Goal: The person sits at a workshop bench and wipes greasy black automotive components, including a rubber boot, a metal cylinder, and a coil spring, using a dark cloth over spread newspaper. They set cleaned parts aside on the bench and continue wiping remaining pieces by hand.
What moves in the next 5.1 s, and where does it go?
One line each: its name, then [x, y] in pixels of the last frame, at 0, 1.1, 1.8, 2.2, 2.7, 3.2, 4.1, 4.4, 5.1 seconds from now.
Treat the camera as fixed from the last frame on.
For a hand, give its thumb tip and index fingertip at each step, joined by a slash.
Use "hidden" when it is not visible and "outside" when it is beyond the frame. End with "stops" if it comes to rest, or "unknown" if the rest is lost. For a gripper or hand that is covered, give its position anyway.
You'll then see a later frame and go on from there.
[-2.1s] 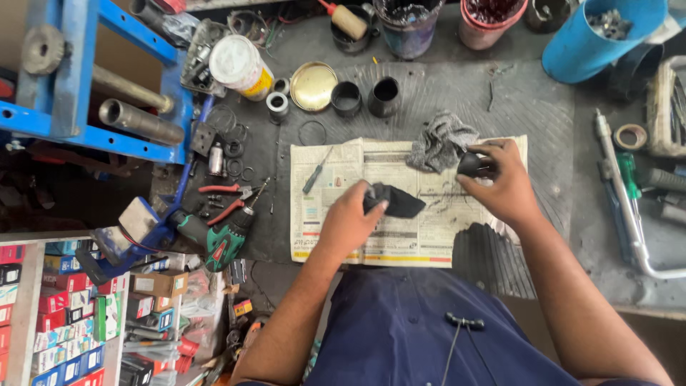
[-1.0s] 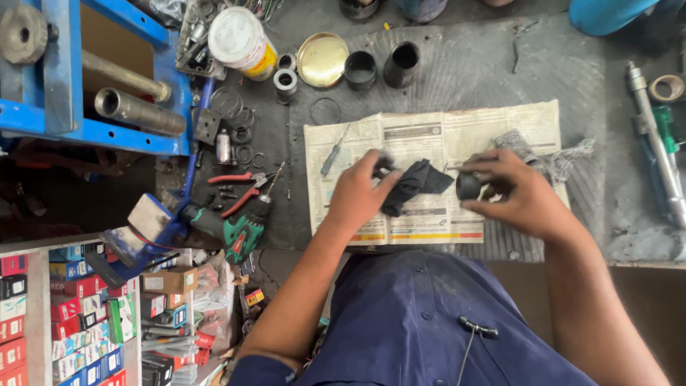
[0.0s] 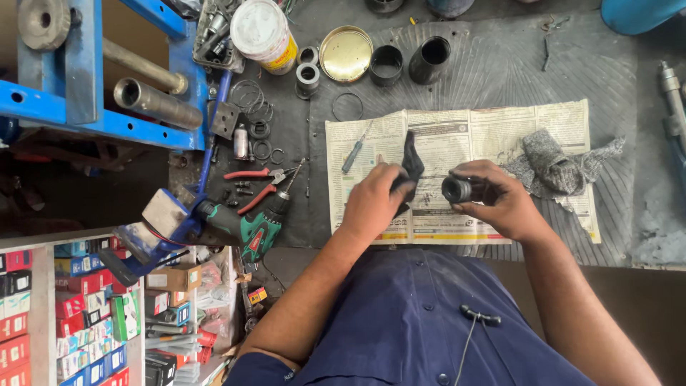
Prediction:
black cloth: [408, 172] [436, 172] [436, 188] [434, 179] [429, 181] [420, 182] stops
small black cylindrical part: [465, 190] [467, 181] [463, 181] [459, 180] [494, 99] [475, 66] stops
coil spring: [249, 96] [249, 96] [249, 96] [249, 96] [249, 96] [249, 96] [246, 99] [326, 136] [402, 145]
left hand: [413, 188]/[403, 176] [442, 216]/[435, 189] [421, 203]/[414, 161] [405, 193]/[415, 157] [409, 187]/[408, 167] [387, 187]/[375, 166] [252, 113]/[239, 99] [341, 146]/[329, 143] [389, 155]/[380, 154]
right hand: [458, 211]/[455, 176] [461, 202]/[449, 165] [451, 197]/[444, 165] [452, 199]/[444, 171] [479, 123]/[500, 83] [468, 89]/[477, 56] [469, 173]/[469, 155] [471, 182]/[472, 166] [449, 169]/[447, 159]

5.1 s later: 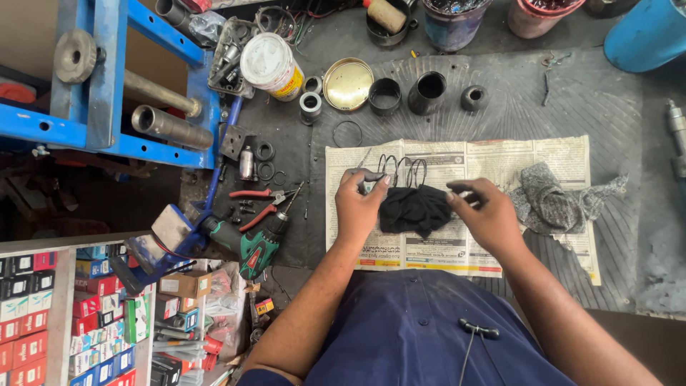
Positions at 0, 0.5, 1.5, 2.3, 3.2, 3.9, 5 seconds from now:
black cloth: [415, 210] [415, 210] [358, 203] [413, 230] [417, 211] [399, 225] [407, 214]
coil spring: [400, 172] [436, 172] [476, 199] [459, 199] [436, 193] [449, 212] [450, 210]
left hand: [388, 180]/[380, 178] [384, 189]/[369, 173] [324, 190]/[327, 181] [419, 232]/[414, 213] [417, 213]/[404, 204] [388, 216]/[386, 209] [404, 215]/[406, 196]
right hand: [448, 197]/[448, 187] [460, 174]/[460, 174] [509, 213]/[505, 211] [500, 209]/[491, 206] [490, 198]/[455, 196] [479, 235]/[479, 199] [478, 225]/[478, 199]

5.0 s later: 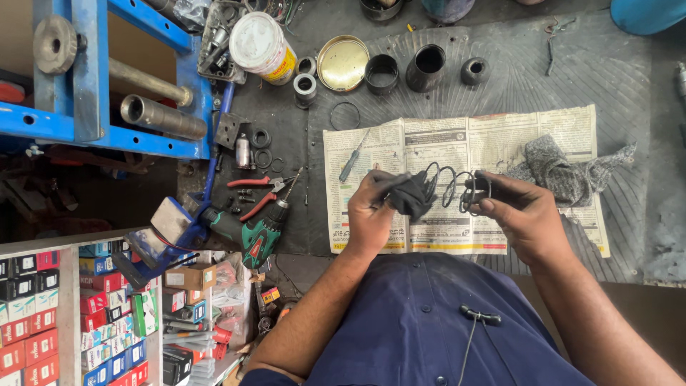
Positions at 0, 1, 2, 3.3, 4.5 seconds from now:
black cloth: [409, 195] [408, 193] [411, 189] [417, 225] [463, 190]
coil spring: [453, 189] [443, 192] [448, 183] [440, 218] [460, 168]
left hand: [406, 197]/[408, 177] [396, 181]/[402, 178] [399, 191]/[397, 180] [399, 226]/[402, 213] [434, 198]/[430, 181]
right hand: [482, 203]/[481, 177] [470, 206]/[469, 183] [441, 211]/[414, 214] [447, 230]/[443, 227] [511, 179]/[513, 171]

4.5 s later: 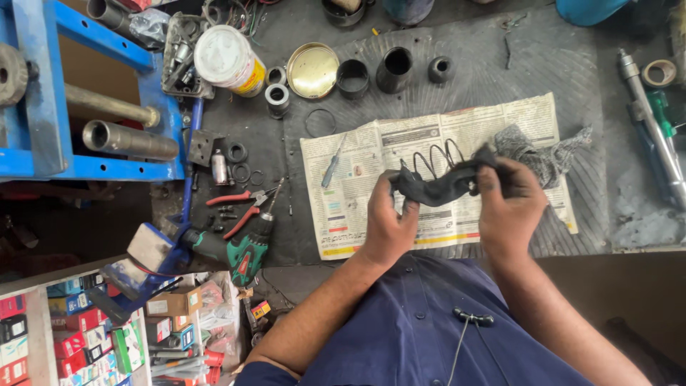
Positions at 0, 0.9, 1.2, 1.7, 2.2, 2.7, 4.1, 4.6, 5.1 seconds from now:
black cloth: [442, 184] [436, 199] [426, 199] [431, 189] [446, 193] [433, 194] [426, 189] [446, 190] [440, 204]
coil spring: [437, 163] [437, 177] [444, 187] [444, 169] [444, 169] [453, 181] [463, 166] [466, 167] [438, 187]
left hand: [416, 195]/[410, 179] [419, 201]/[412, 186] [399, 179]/[410, 176] [416, 189]/[411, 177] [435, 206]/[422, 185] [401, 178]/[409, 173] [387, 189]/[381, 178] [434, 197]/[419, 174] [422, 210]/[419, 202]
right hand: [485, 169]/[486, 161] [461, 194]/[457, 190] [458, 212]/[454, 204] [458, 193]/[456, 185] [469, 177]/[461, 181] [472, 199]/[464, 199] [480, 187]/[481, 185] [485, 188]/[479, 178] [475, 185]/[460, 190]

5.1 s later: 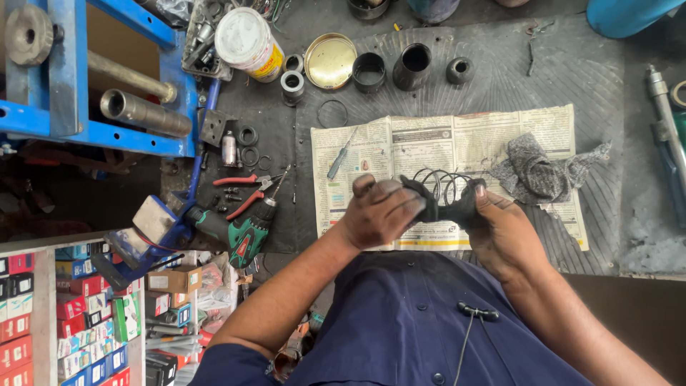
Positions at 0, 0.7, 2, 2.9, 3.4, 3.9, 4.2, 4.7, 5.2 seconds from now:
black cloth: [445, 207] [450, 198] [453, 209] [444, 210] [445, 218] [454, 215] [450, 224] [442, 215] [433, 195]
coil spring: [445, 190] [457, 177] [472, 201] [455, 195] [451, 210] [455, 212] [462, 200] [440, 200] [476, 179]
left hand: [425, 211]/[423, 202] [437, 208]/[432, 194] [419, 198]/[419, 187] [419, 200]/[420, 183] [423, 213]/[428, 195] [428, 214]/[432, 197] [440, 206]/[451, 210] [423, 195]/[422, 179] [384, 190]/[379, 180]
right hand: [483, 192]/[467, 196] [491, 188]/[478, 193] [515, 218]/[502, 215] [475, 210]/[475, 210] [473, 211]/[463, 217] [485, 209]/[472, 211] [476, 215]/[475, 217] [469, 209]/[463, 208] [500, 190]/[489, 191]

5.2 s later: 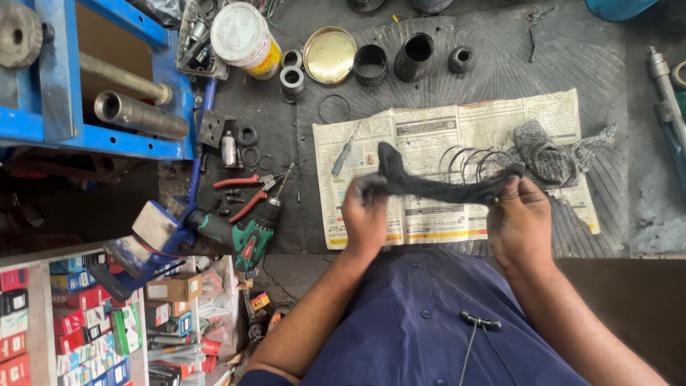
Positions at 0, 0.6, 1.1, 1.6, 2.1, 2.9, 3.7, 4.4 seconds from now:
black cloth: [439, 187] [417, 213] [412, 208] [436, 208] [453, 218] [443, 221] [442, 203] [437, 197]
coil spring: [482, 168] [430, 196] [461, 202] [459, 185] [455, 196] [443, 219] [432, 210] [444, 209]
left hand: [389, 185]/[384, 175] [395, 190]/[402, 186] [377, 192]/[377, 183] [414, 203]/[404, 188] [428, 208]/[445, 194] [415, 215]/[422, 197] [416, 215]/[418, 196] [427, 204]/[429, 186]
right hand: [507, 179]/[495, 180] [453, 219]/[443, 216] [474, 223]/[471, 219] [474, 209]/[468, 206] [488, 219]/[474, 210] [483, 231]/[465, 234] [470, 206]/[465, 191] [477, 184]/[466, 182]

